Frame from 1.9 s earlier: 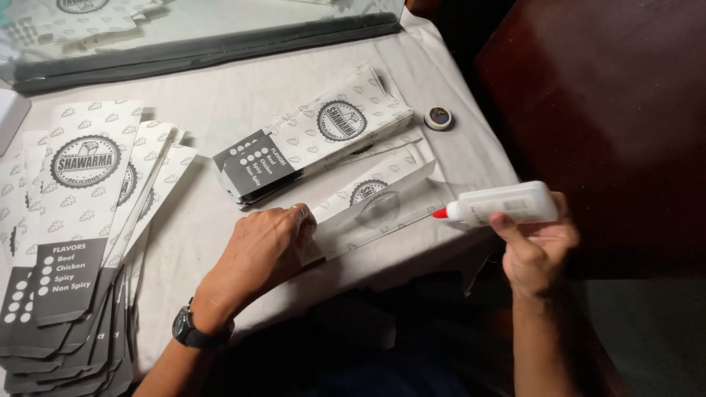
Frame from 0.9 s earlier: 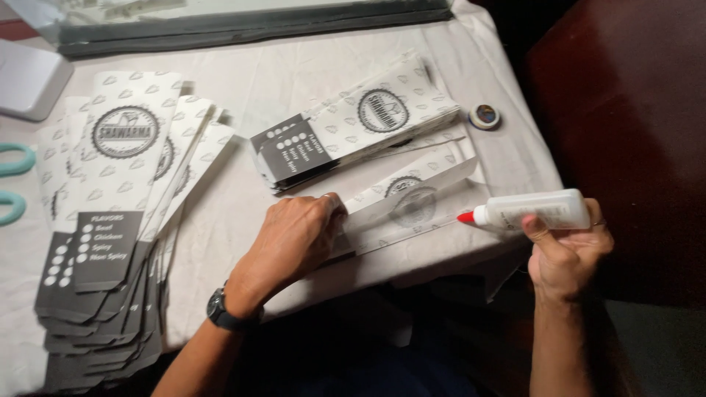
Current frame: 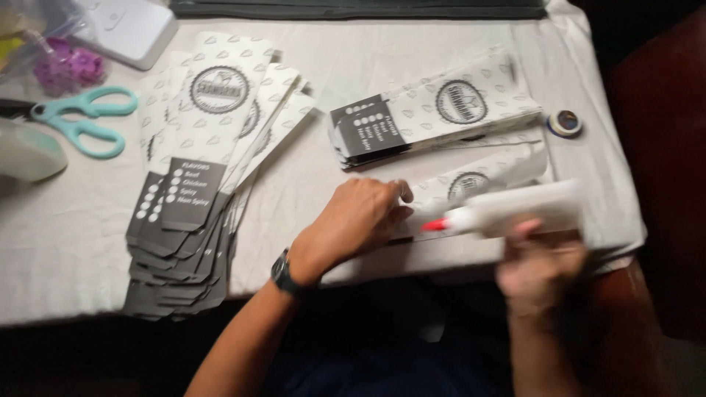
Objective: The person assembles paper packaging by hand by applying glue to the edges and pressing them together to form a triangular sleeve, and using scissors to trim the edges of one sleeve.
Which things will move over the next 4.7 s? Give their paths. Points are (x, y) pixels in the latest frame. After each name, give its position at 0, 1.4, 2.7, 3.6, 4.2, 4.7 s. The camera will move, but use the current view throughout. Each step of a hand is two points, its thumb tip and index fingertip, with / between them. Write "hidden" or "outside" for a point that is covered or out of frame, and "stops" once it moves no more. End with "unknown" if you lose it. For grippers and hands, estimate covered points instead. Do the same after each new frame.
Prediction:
white glue bottle with red nozzle: (513, 211) hidden (600, 197) (600, 197) (610, 203) (571, 212)
printed shawarma paper sleeve: (450, 196) (460, 199) (451, 209) (221, 148) (223, 157) (223, 157)
printed shawarma paper sleeve: (439, 110) (439, 110) (439, 110) (448, 178) (444, 201) (442, 191)
left hand: (404, 211)/(396, 205) (411, 257)/(414, 232) (442, 243)/(432, 186) (192, 175)/(158, 140) (395, 235)/(402, 221) (385, 203)/(374, 207)
right hand: (512, 229)/(542, 221) (503, 211)/(507, 164) (482, 207)/(492, 161) (486, 192)/(467, 182) (610, 194)/(628, 185) (574, 220)/(602, 199)

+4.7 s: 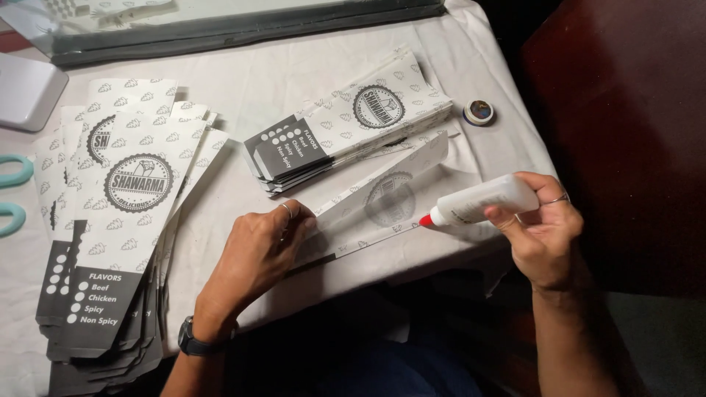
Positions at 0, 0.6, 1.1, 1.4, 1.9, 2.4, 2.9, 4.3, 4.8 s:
white glue bottle with red nozzle: (483, 202) (559, 196) (522, 188) (500, 195) (493, 198) (519, 193) (425, 219) (463, 241) (491, 172)
printed shawarma paper sleeve: (364, 202) (366, 201) (368, 200) (367, 202) (365, 201) (366, 197) (364, 191) (366, 213) (329, 260)
left hand: (311, 223)/(301, 228) (312, 219)/(301, 225) (313, 221)/(303, 226) (312, 222)/(302, 227) (311, 221)/(300, 228) (311, 218)/(302, 226) (305, 210)/(304, 218) (339, 289)/(338, 247) (264, 300)/(265, 281)
right hand: (492, 206)/(515, 182) (583, 207)/(609, 188) (527, 197)/(550, 186) (501, 200)/(525, 193) (498, 202)/(521, 199) (527, 194)/(547, 197) (428, 221)/(456, 214) (481, 226)/(464, 198) (473, 144)/(475, 113)

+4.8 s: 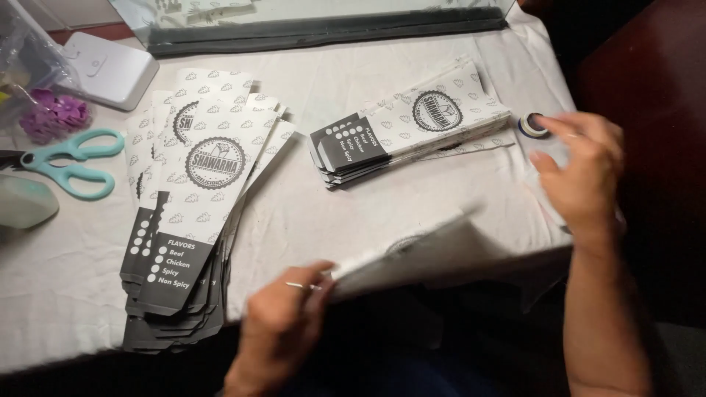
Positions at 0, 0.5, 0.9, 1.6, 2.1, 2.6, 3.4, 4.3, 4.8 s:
white glue bottle with red nozzle: (552, 182) (557, 196) (580, 201) (569, 216) (572, 214) (475, 236) (549, 201) stops
printed shawarma paper sleeve: (381, 254) (210, 204) stops
printed shawarma paper sleeve: (415, 120) (418, 207) (419, 213) (421, 206) (420, 204) (422, 202) (418, 213) stops
left hand: (319, 284)/(321, 266) (265, 225)/(254, 213) (368, 246)/(383, 239) (368, 218)/(355, 229) (368, 216)/(355, 226) (365, 216)/(361, 220) (378, 256)/(378, 245) (351, 257)/(369, 251) (361, 258)/(378, 255)
right hand: (528, 156)/(533, 125) (448, 223)/(443, 215) (568, 211)/(600, 188) (552, 219)/(600, 209) (561, 218)/(618, 214) (467, 243)/(474, 238) (551, 193)/(587, 163) (490, 222)/(484, 223) (437, 238)/(433, 206)

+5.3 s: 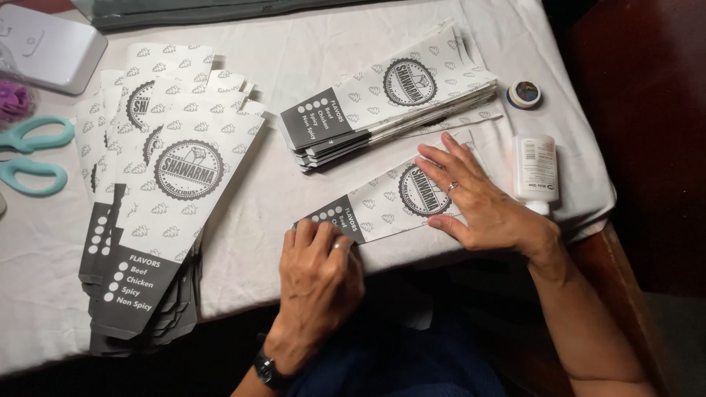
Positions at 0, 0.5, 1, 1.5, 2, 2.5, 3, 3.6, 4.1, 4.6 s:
white glue bottle with red nozzle: (536, 174) (536, 174) (536, 174) (536, 174) (536, 174) (531, 176) (609, 158) (553, 196) (642, 224) (673, 219)
printed shawarma paper sleeve: (402, 197) (400, 198) (398, 196) (397, 201) (335, 227) (162, 193) stops
printed shawarma paper sleeve: (386, 95) (386, 95) (386, 95) (386, 95) (392, 102) (411, 232) (403, 201) (405, 196) (403, 191) (406, 184)
left hand: (341, 252)/(344, 250) (339, 234)/(312, 196) (332, 241)/(295, 201) (321, 250)/(309, 201) (267, 251)/(258, 214) (295, 249)/(295, 232) (351, 226)/(364, 222) (353, 211)/(345, 213) (353, 213)/(342, 217) (353, 214)/(343, 219)
right hand: (427, 223)/(415, 162) (429, 220)/(428, 146) (420, 201)/(457, 127) (460, 234)/(492, 178) (450, 107)/(417, 100) (522, 182)/(545, 147) (613, 169)/(617, 161) (549, 202)/(583, 203) (615, 241)/(659, 219) (573, 218)/(624, 211)

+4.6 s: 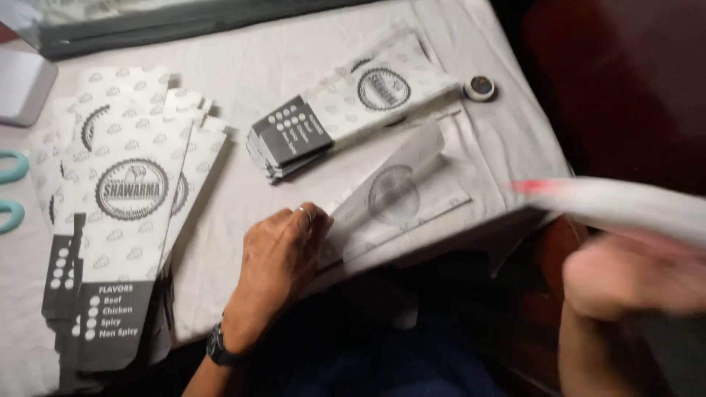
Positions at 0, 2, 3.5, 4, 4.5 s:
white glue bottle with red nozzle: (623, 207) (624, 221) (531, 193) (491, 209) (365, 261)
left hand: (324, 229)/(315, 235) (320, 227)/(310, 237) (321, 224)/(311, 236) (320, 218)/(313, 229) (321, 213)/(319, 221)
right hand: (535, 214)/(579, 203) (607, 227)/(658, 231) (529, 196)/(562, 195) (494, 215)/(527, 205) (371, 268)/(390, 249)

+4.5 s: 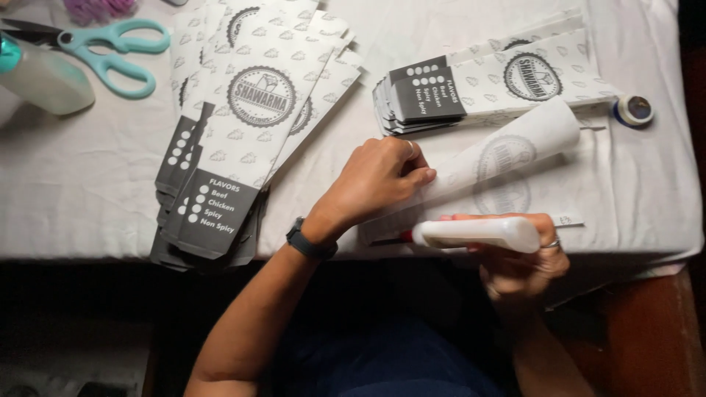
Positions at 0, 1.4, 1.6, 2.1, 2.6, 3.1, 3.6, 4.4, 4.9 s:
white glue bottle with red nozzle: (477, 234) (656, 190) stops
printed shawarma paper sleeve: (482, 168) (476, 194) (477, 195) (479, 197) (477, 195) (475, 196) (473, 195) (407, 171) (275, 106)
printed shawarma paper sleeve: (502, 83) (502, 83) (502, 83) (502, 83) (502, 83) (502, 83) (502, 83) (537, 103) (491, 184)
left hand: (430, 173)/(420, 180) (435, 227)/(433, 228) (431, 226)/(430, 229) (436, 239)/(441, 234) (433, 238)/(440, 233) (464, 216)/(449, 227) (409, 221)/(374, 174) (335, 188)/(328, 146) (376, 184)/(395, 169)
right hand: (468, 243)/(495, 232) (536, 218)/(536, 214) (535, 217)/(536, 215) (538, 215)/(540, 219) (515, 207)/(510, 196) (492, 222)/(510, 142) (494, 226)/(536, 133) (559, 138)/(526, 119) (574, 204)/(574, 197)

